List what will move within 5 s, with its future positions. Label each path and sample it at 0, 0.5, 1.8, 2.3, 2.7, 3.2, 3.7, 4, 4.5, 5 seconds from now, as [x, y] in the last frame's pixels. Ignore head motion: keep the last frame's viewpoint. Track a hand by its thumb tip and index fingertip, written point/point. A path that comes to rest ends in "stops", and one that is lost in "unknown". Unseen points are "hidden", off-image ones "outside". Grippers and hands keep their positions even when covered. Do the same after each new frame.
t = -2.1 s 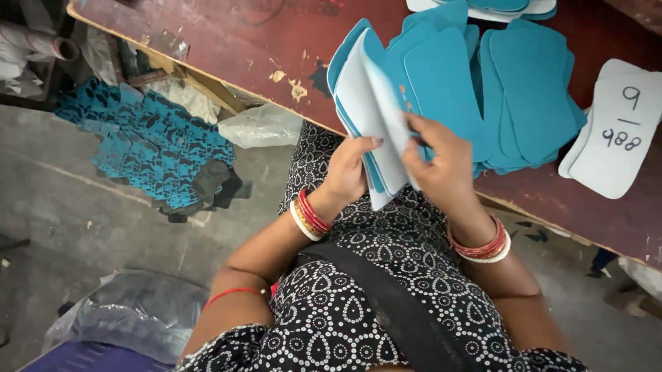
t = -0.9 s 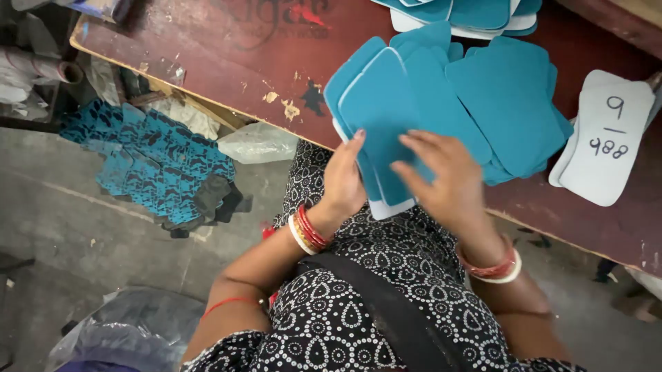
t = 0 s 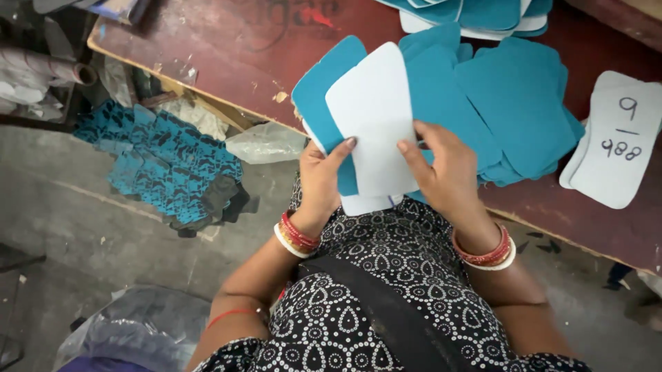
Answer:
bunch of teal and white fabric cutouts: [352, 124] [374, 116] [365, 125] [591, 68] [454, 141] [407, 150] [354, 154] [415, 121] hidden hidden
thick stack of teal fabric cutouts: [440, 93] [440, 93] [440, 93] [440, 93] [440, 93] [440, 93] [440, 93] [440, 93] [440, 93] [465, 91]
left hand: [348, 140]/[347, 132] [355, 137]/[366, 130] [336, 129]/[346, 115] [333, 117]/[330, 99] [372, 135]/[394, 120] [375, 155]/[381, 141] [339, 171]/[346, 162] [352, 170]/[364, 164] [382, 153]/[395, 153] [405, 90]/[408, 100]
right hand: [403, 141]/[412, 126] [464, 117]/[473, 102] [418, 136]/[424, 110] [555, 116]/[565, 88] [473, 151]/[472, 166] [439, 163]/[433, 150] [390, 183]/[375, 155] [432, 153]/[432, 117] [505, 101]/[519, 77] [508, 93]/[513, 79]

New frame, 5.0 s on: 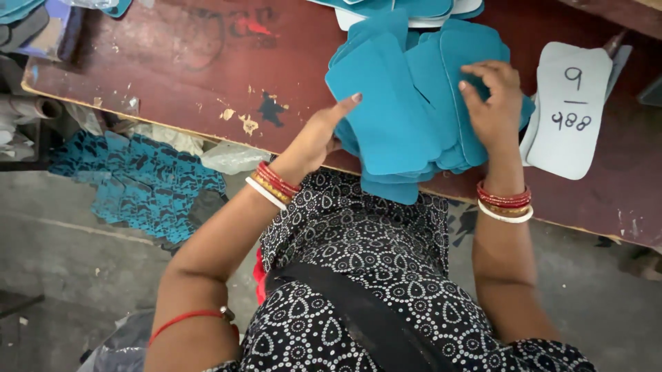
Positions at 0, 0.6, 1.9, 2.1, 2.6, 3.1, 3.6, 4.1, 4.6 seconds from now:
thick stack of teal fabric cutouts: [385, 109] [397, 106] [245, 134] [265, 149] [265, 95] [267, 97] [271, 73] [272, 83] [293, 117]
left hand: [352, 97]/[362, 103] [397, 115]/[396, 101] [277, 113]/[278, 94] [278, 148]/[268, 116] [272, 106]/[228, 63] [254, 128]/[206, 75] [254, 98]/[238, 69] [247, 113]/[234, 79] [269, 138]/[254, 107]
right hand: [462, 86]/[465, 71] [465, 87]/[470, 72] [335, 115]/[315, 83] [355, 126]/[345, 87] [329, 104]/[348, 28] [353, 104]/[356, 44] [344, 84]/[333, 44] [341, 100]/[332, 56] [355, 109]/[347, 81]

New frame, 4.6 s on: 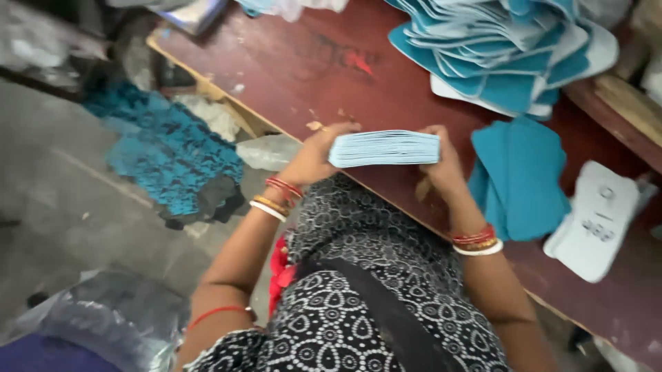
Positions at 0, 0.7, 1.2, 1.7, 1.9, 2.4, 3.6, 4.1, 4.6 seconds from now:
thick stack of teal fabric cutouts: [385, 149] [240, 56] [301, 72] stops
stack of teal fabric cutouts: [520, 178] [520, 178] [520, 178] [499, 192] [506, 191] [541, 194] [504, 192] [486, 187] [502, 183]
left hand: [352, 158]/[354, 128] [230, 84]/[220, 79] [407, 179]/[408, 162] [455, 193]/[451, 191] [452, 200]/[449, 192] [451, 184]/[443, 127] [458, 203]/[508, 149] [437, 187]/[438, 136] [453, 182]/[485, 141]
right hand: [422, 160]/[424, 136] [458, 166]/[459, 153] [539, 205]/[573, 203] [502, 201]/[493, 206] [486, 204]/[477, 201] [500, 219]/[524, 181] [495, 212]/[531, 169] [499, 215]/[539, 171] [510, 205]/[529, 175]

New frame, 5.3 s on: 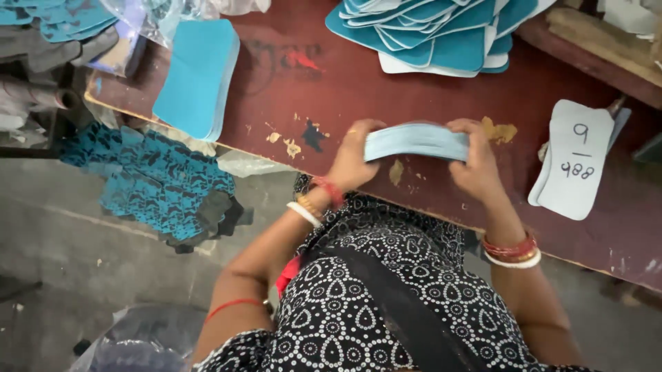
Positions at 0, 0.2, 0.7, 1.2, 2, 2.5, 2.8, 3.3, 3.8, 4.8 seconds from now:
stack of teal fabric cutouts: [416, 142] [415, 135] [339, 98] [279, 76] [273, 59] stops
handful of teal and white fabric cutouts: hidden hidden hidden hidden hidden hidden hidden hidden outside [369, 16]
left hand: [377, 149]/[383, 116] [380, 141]/[386, 117] [307, 66]/[294, 14] [241, 182]/[238, 175] [333, 129]/[330, 118] [351, 125]/[347, 119] [352, 123]/[348, 115] [349, 120]/[344, 117] [347, 113]/[341, 111] [342, 118]/[338, 111]
right hand: [459, 154]/[459, 126] [458, 150]/[456, 118] [368, 132]/[362, 118] [296, 103]/[296, 103] [339, 88]/[333, 86] outside outside outside outside [426, 45]/[399, 23]

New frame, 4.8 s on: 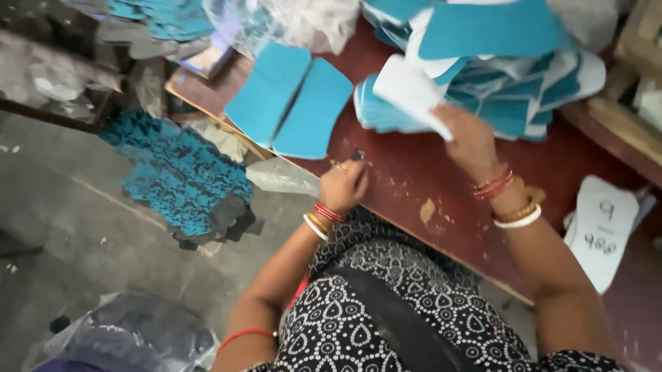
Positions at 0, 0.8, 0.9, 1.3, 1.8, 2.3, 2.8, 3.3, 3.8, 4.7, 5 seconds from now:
handful of teal and white fabric cutouts: [412, 95] [446, 194] [442, 192] [424, 177] [413, 187] [407, 195] [391, 201] [387, 197] [376, 186] [391, 184] [411, 200]
thin white-topped stack of cutouts: [388, 109] [416, 144] stops
single teal fabric cutout with white back: hidden hidden hidden hidden [422, 190] [496, 207] [496, 207] [470, 204] [482, 188] hidden hidden
single teal fabric cutout: hidden hidden hidden hidden hidden [458, 213] [519, 200] [585, 200] stops
left hand: [366, 175]/[364, 167] [440, 186]/[429, 168] [440, 191]/[425, 171] [423, 194]/[417, 165] [408, 182]/[425, 182] [405, 219]/[416, 201] [395, 202]/[414, 187] [379, 207]/[397, 185] [389, 199]/[397, 190] [410, 202]/[426, 191] [418, 206]/[435, 184]
right hand: [457, 131]/[438, 108] [461, 217]/[474, 202] [456, 210]/[472, 189] [444, 192]/[449, 174] [450, 200]/[463, 190] [452, 213]/[469, 189] [481, 207]/[501, 185] [457, 224]/[464, 205] [472, 225]/[480, 209] [458, 217]/[472, 205] [500, 214]/[534, 192]

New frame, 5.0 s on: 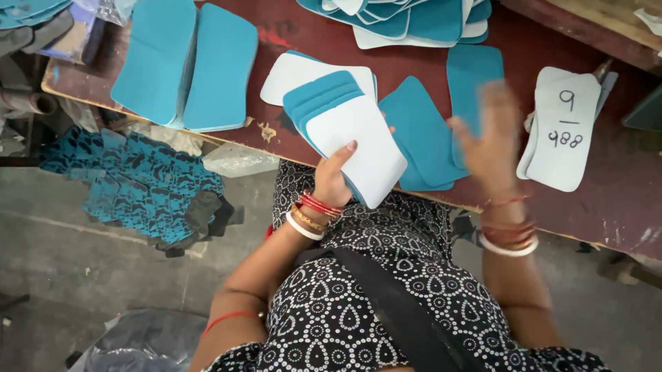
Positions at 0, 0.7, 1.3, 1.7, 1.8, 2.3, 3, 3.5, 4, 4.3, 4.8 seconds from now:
handful of teal and white fabric cutouts: [346, 139] [329, 141] [334, 141] [347, 139] [338, 139] [337, 140] [358, 139] [316, 137] [402, 121] [478, 87] [479, 87]
thin white-topped stack of cutouts: [310, 74] [310, 74] [310, 74] [310, 74] [310, 74] [310, 74] [310, 74] [310, 74] [310, 74] [324, 82] [311, 87]
left hand: [353, 145]/[369, 114] [328, 138]/[357, 125] [335, 143]/[360, 135] [345, 143]/[360, 129] [343, 148]/[352, 135] [332, 140]/[360, 121] [357, 140]/[377, 116] [314, 138]/[332, 128] [360, 138]/[364, 121] [318, 92]/[299, 59] [332, 153]/[333, 142]
right hand: [449, 126]/[478, 91] [413, 153]/[413, 134] [425, 143]/[447, 124] [389, 156]/[412, 117] [368, 168]/[390, 126] [413, 154]/[423, 120] [476, 118]/[513, 82] [407, 150]/[408, 130] [424, 128]/[429, 110] [475, 93]/[498, 68] [332, 93]/[344, 53]

